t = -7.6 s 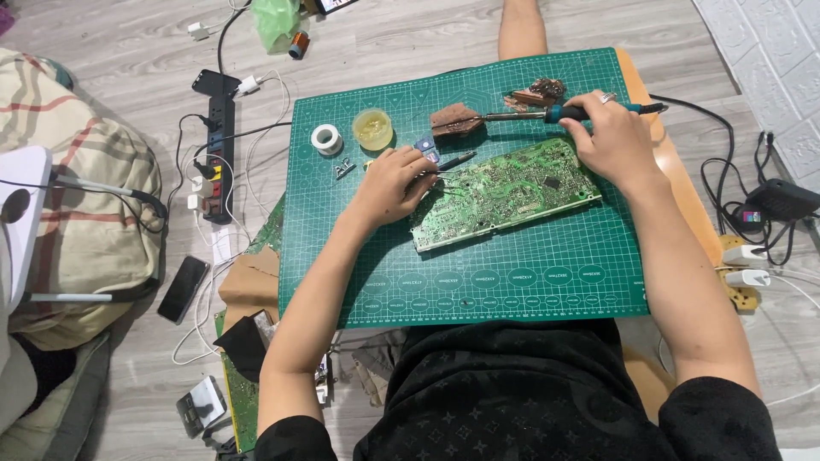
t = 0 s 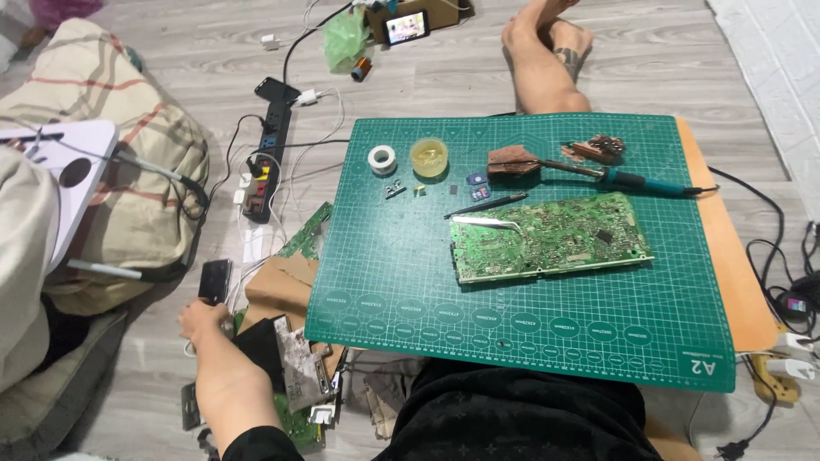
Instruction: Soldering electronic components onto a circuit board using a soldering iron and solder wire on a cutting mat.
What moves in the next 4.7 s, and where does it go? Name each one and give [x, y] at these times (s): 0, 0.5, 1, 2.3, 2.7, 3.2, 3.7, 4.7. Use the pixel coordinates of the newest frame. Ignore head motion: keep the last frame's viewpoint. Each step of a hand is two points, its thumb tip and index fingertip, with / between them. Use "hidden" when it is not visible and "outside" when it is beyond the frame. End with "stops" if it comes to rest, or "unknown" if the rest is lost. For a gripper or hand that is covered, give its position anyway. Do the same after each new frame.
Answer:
left hand: [218, 304]/[204, 301] [239, 155]/[236, 154] [305, 150]/[270, 144] [352, 166]/[357, 169] [323, 162]/[321, 158] [318, 160]/[319, 158] [325, 170]/[320, 161] [324, 165]/[322, 158]

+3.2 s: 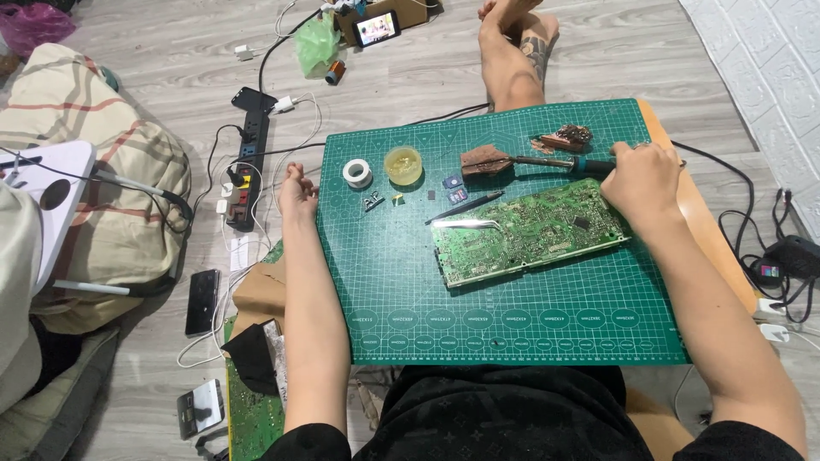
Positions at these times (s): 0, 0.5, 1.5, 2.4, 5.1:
black smartphone: [202, 301] [202, 301] [202, 301] [202, 301] [196, 327]
left hand: [291, 164]/[291, 162] [298, 174]/[292, 165] [297, 170]/[295, 162] [296, 170]/[295, 162] [206, 337]/[188, 342]

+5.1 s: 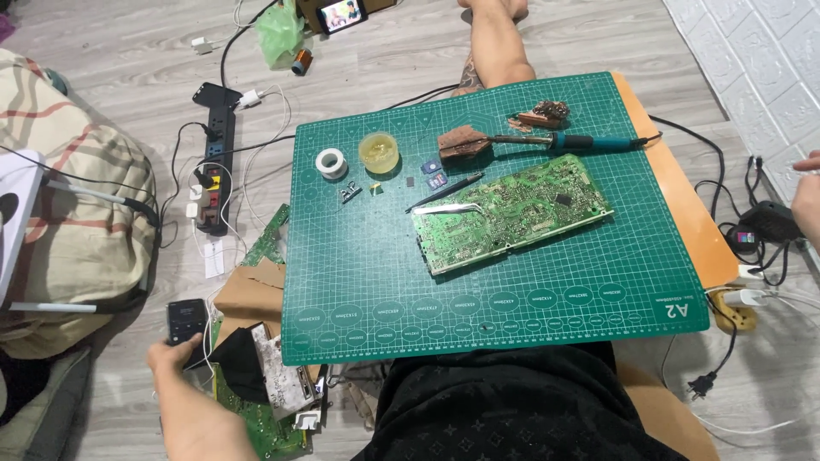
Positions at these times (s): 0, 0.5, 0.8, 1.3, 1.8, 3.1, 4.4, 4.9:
black smartphone: [187, 329] [83, 320] [179, 308] [452, 217] [493, 248] [505, 243] stops
left hand: [199, 339]/[180, 345] [79, 320]/[64, 312] [146, 328]/[157, 275] [402, 198]/[462, 181] [458, 262]/[483, 199] [499, 275]/[492, 189] [499, 269]/[491, 191] [497, 269]/[490, 189]

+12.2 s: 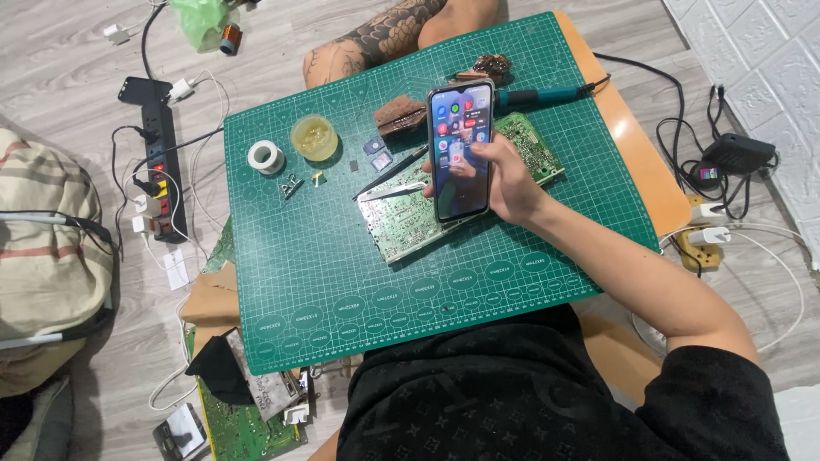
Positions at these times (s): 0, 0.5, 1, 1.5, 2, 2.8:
black smartphone: [460, 151] [462, 152] [463, 147] [447, 133] [447, 153] [437, 151]
right hand: [464, 144]/[449, 131] [476, 141]/[449, 128] [490, 133]/[450, 119] [475, 98]/[431, 96] [483, 100]/[437, 113] [460, 149]/[426, 139]

